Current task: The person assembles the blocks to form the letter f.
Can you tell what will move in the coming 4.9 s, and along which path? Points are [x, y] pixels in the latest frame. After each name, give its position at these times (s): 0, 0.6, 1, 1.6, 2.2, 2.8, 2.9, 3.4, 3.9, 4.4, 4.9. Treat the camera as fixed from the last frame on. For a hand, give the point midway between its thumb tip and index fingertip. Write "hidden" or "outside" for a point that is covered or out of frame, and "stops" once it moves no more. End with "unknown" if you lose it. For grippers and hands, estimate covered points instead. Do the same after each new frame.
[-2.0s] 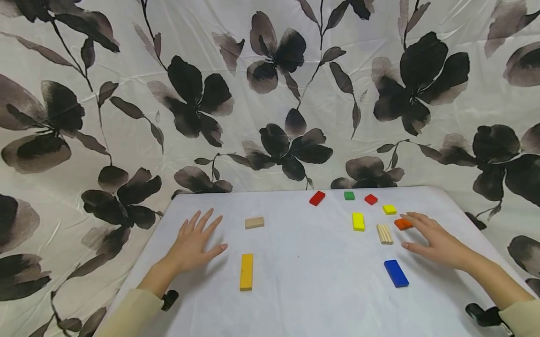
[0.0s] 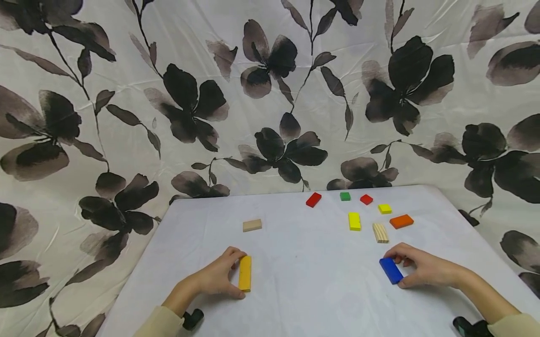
long golden-yellow block: [245, 273] [245, 271] [249, 268] [258, 263] [269, 260] [280, 259] [283, 258] [290, 256] [297, 256] [301, 256] [302, 257]
blue block: [391, 271] [386, 268] [378, 266] [361, 264] [346, 266] [332, 268] [330, 269] [321, 273] [315, 280] [313, 284] [313, 286]
left hand: [242, 272] [242, 271] [245, 267] [253, 263] [264, 260] [276, 259] [278, 259] [285, 256] [292, 255] stops
right hand: [381, 268] [376, 267] [367, 264] [350, 264] [335, 264] [323, 267] [320, 267] [311, 272] [305, 278] [305, 284] [304, 285]

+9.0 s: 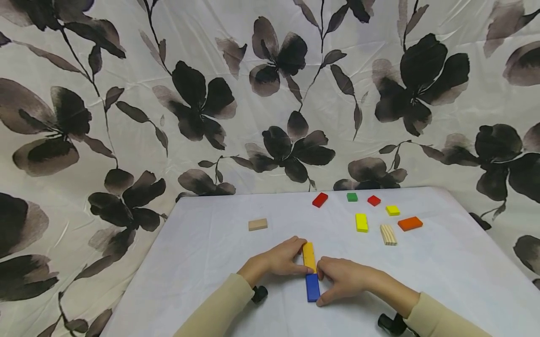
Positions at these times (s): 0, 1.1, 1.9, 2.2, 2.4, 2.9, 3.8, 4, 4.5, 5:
striped wooden block: [388, 234] [388, 234] [388, 234] [388, 234] [388, 234] [388, 233] [384, 237] [379, 239] [368, 241] [355, 244]
left hand: [302, 255] [294, 259] [299, 267] [302, 268] stops
right hand: [310, 288] [330, 268] [368, 232] [373, 233] [376, 234] [378, 234] [375, 239] [371, 240] [358, 241] [346, 244]

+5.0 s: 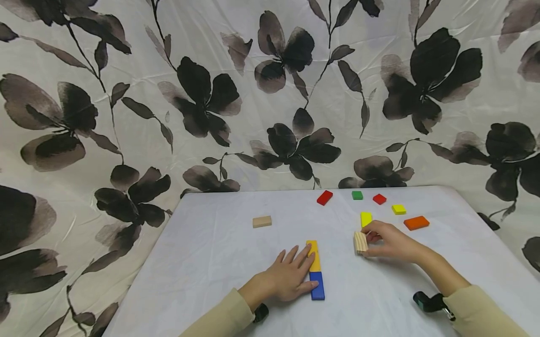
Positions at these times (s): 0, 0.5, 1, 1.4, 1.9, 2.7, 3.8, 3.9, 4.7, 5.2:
striped wooden block: [360, 243] [344, 241] [332, 237] [326, 235] [322, 232] [320, 233] [312, 232] stops
right hand: [351, 242] [336, 241] [324, 237] [318, 235] [315, 232] [312, 232] [306, 228] stops

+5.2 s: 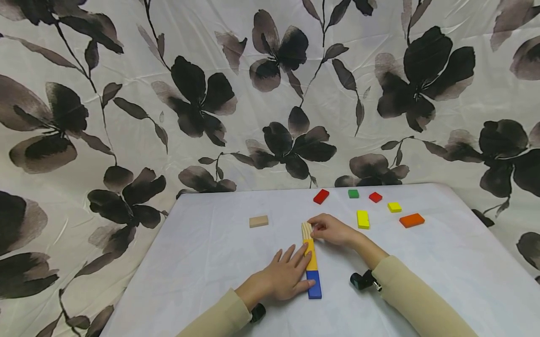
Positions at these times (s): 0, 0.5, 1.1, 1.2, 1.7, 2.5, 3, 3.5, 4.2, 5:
right hand: [300, 227] [300, 227] [300, 227] [301, 227] [301, 226] [314, 231] [332, 234] [353, 222] stops

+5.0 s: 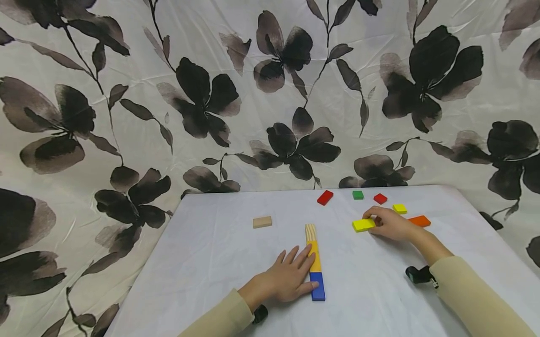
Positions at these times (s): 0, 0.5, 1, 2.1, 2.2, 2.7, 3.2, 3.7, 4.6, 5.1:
lemon-yellow rectangular block: [364, 225] [359, 226] [348, 226] [329, 229] [328, 229] stops
right hand: [356, 224] [351, 225] [341, 225] [321, 228] stops

